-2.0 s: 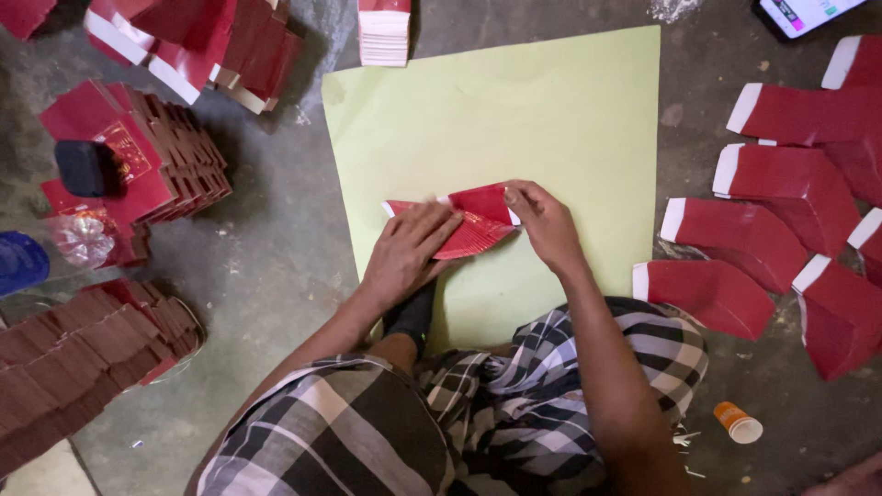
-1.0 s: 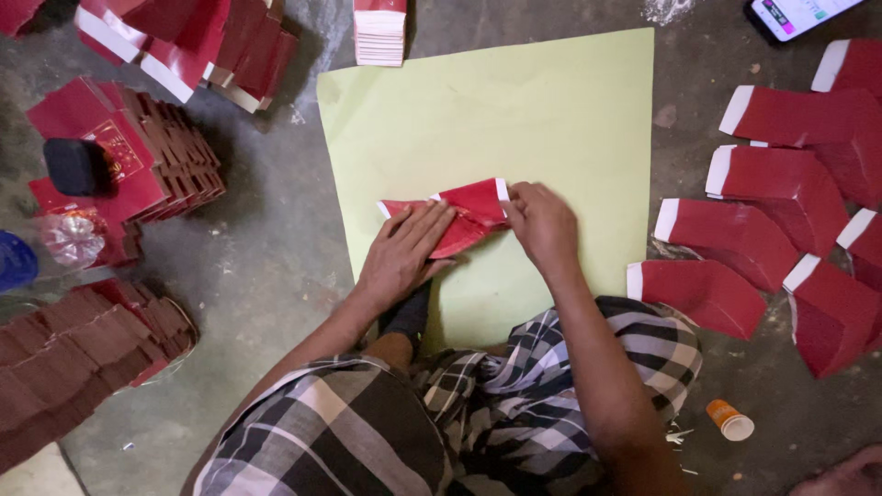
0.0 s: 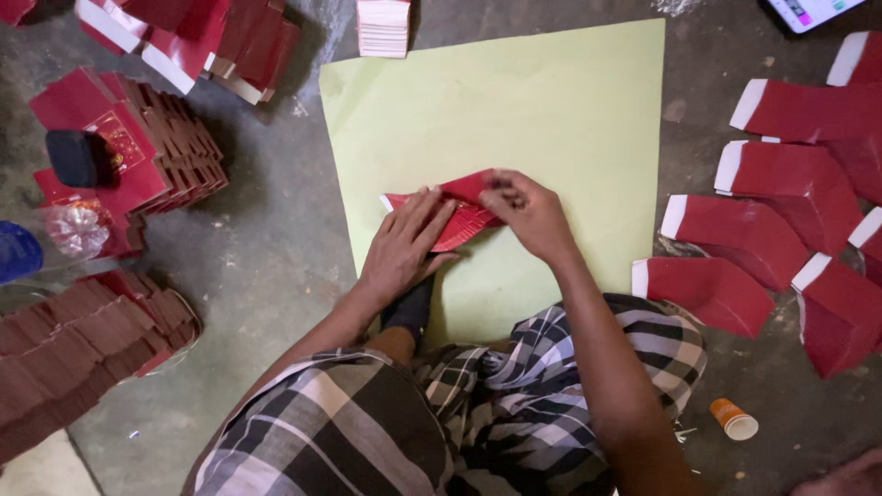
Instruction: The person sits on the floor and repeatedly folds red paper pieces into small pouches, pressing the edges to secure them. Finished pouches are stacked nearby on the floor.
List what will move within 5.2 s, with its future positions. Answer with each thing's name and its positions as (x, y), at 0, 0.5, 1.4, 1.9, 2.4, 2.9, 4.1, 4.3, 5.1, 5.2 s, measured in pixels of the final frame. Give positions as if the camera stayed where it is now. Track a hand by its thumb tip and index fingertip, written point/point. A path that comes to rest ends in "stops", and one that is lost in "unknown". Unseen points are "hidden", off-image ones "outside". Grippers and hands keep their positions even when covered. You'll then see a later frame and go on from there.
right hand: (486, 196)/(486, 179) (489, 194)/(489, 180) (478, 189)/(483, 181) (474, 192)/(481, 175) (471, 194)/(475, 175) (470, 190)/(469, 171) (469, 189)/(471, 172) (463, 194)/(471, 174) (461, 185)/(470, 169) (469, 190)/(480, 181)

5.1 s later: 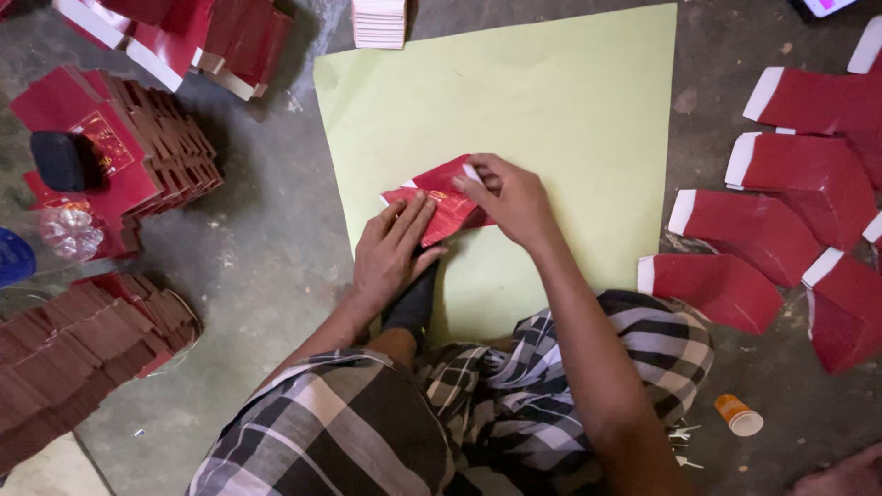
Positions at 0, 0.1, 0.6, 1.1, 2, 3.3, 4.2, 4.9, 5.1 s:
left hand: (445, 254)/(433, 203) (445, 255)/(430, 202) (443, 252)/(426, 199) (441, 251)/(425, 202) (415, 235)/(422, 206) (414, 232)/(415, 200) (418, 233)/(408, 202) (418, 234)/(403, 200) (417, 232)/(401, 200)
right hand: (461, 183)/(470, 165) (470, 187)/(481, 177) (466, 184)/(477, 173) (452, 195)/(459, 173) (468, 185)/(477, 177) (442, 192)/(450, 171) (445, 191)/(455, 173) (437, 188)/(447, 174) (453, 184)/(460, 175)

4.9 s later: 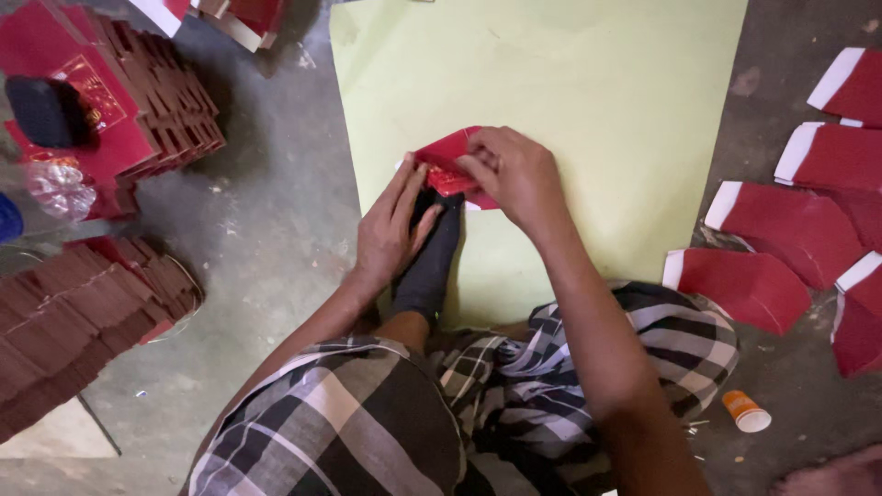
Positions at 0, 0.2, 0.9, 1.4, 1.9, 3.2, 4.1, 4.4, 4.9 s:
fanned bunch of red paper pouch pieces: (453, 165) (454, 165) (457, 162) (506, 170) (511, 180) (525, 181) (530, 169) (522, 190) (522, 190)
stack of red paper pieces with white tabs: outside outside outside outside outside outside outside (556, 125) (424, 233)
left hand: (435, 206)/(420, 168) (434, 204)/(419, 168) (434, 184)/(422, 139) (470, 181)/(466, 139) (493, 184)/(483, 132) outside outside (486, 130)/(470, 107) (430, 207)/(431, 193)
right hand: (460, 156)/(472, 141) (477, 152)/(486, 142) (476, 157)/(474, 133) (428, 180)/(476, 128) (509, 185)/(533, 204) (568, 172)/(574, 167) (577, 158)/(580, 156) (529, 170)/(529, 147) (454, 195)/(447, 179)

